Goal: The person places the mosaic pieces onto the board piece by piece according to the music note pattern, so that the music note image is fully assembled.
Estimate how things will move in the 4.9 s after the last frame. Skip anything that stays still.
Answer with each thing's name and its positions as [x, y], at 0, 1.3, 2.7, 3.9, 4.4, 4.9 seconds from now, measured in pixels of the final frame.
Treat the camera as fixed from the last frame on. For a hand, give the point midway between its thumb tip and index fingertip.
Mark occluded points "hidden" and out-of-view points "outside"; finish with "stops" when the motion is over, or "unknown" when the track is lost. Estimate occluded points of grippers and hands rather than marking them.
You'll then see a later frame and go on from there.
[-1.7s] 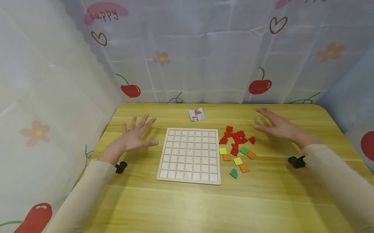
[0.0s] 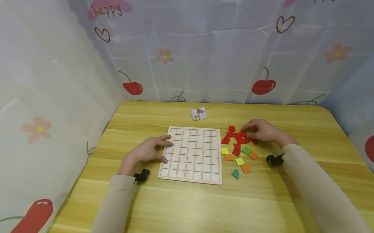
red square tile: [243, 134] [231, 127] [193, 135] stops
right hand: [246, 133] [234, 128] [197, 136] [196, 132] [196, 131] [204, 131]

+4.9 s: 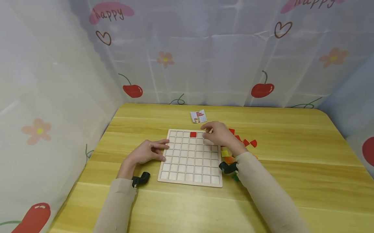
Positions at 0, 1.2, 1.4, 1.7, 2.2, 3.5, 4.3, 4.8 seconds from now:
red triangle tile: [229, 137] [229, 137] [229, 137] [230, 138] [228, 139] [206, 134] [200, 135] [199, 135]
right hand: [204, 133] [234, 139] [229, 140] [229, 141] [228, 140] [206, 134] [201, 135] [201, 135]

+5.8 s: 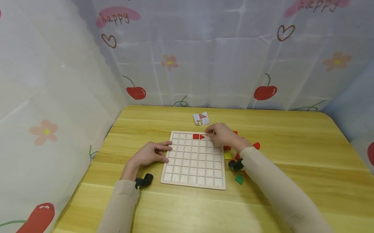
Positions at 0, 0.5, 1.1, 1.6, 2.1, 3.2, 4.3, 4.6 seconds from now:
red square tile: [236, 133] [235, 133] [234, 133] [236, 132] [236, 132] [223, 131] [198, 139] [196, 142]
right hand: [209, 134] [225, 133] [238, 131] [239, 132] [240, 133] [226, 132] [201, 140] [200, 142]

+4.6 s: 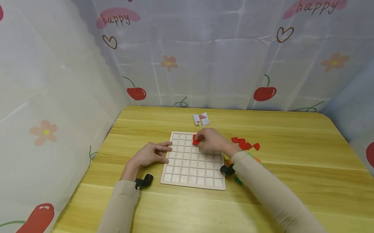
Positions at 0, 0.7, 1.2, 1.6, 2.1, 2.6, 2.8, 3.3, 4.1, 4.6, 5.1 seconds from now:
red square tile: [235, 140] [235, 140] [235, 140] [235, 140] [235, 140] [235, 140] [235, 140] [233, 138] [224, 137] [213, 138] [206, 142]
right hand: [200, 143] [199, 143] [204, 143] [215, 143] [226, 140] [234, 140] [235, 140] [233, 138] [224, 137] [213, 138] [207, 142]

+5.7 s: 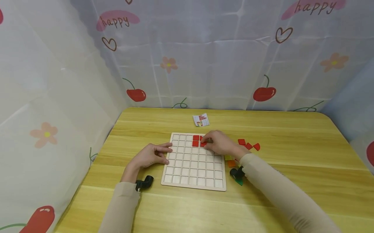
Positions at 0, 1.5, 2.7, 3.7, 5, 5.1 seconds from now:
red triangle tile: hidden hidden [230, 145] [218, 139] [209, 145] [209, 145]
right hand: [204, 145] [220, 144] [230, 146] [216, 141] [209, 144] [209, 144]

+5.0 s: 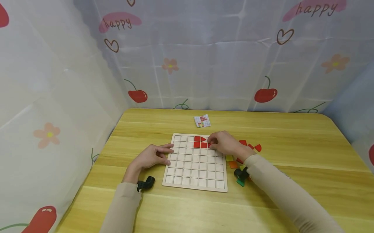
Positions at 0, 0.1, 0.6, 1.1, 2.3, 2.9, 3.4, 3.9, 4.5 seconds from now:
red square tile: [243, 142] [243, 142] hidden hidden [244, 142] [248, 138] [249, 138] [242, 138] [226, 140]
right hand: [210, 145] [210, 145] [217, 143] [228, 147] [247, 142] [250, 140] [250, 137] [243, 138] [227, 141]

